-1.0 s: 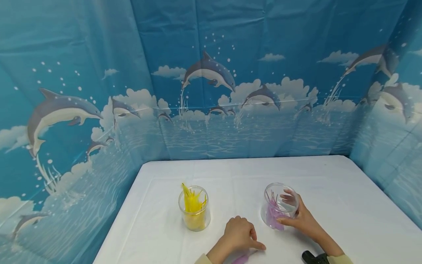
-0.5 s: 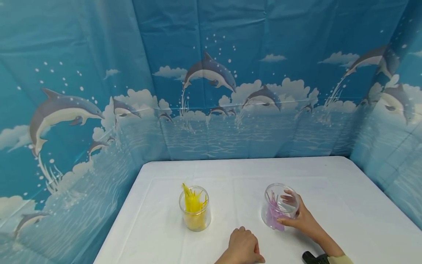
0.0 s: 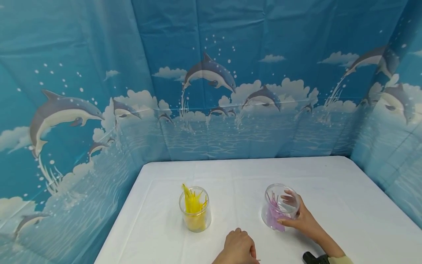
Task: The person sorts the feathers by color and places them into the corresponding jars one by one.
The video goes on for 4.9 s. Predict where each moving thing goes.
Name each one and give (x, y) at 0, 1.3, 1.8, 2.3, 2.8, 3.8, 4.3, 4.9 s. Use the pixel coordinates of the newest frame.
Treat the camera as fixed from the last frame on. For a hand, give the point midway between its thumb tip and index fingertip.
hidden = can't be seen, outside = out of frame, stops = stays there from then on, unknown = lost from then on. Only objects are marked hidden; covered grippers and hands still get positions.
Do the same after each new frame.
left hand: (262, 262) (278, 173) (273, 196) outside outside outside (258, 263) (269, 180)

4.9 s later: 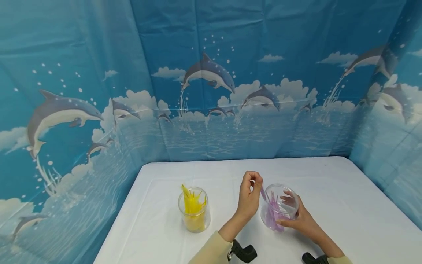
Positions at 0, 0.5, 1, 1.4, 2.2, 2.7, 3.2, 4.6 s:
purple feather: (264, 195) (277, 203) hidden hidden hidden hidden hidden hidden
purple feather: hidden hidden hidden hidden (249, 261) (261, 232) (275, 199) hidden
left hand: (268, 181) (282, 181) (269, 207) (291, 259) outside (283, 223) (283, 175) (258, 224)

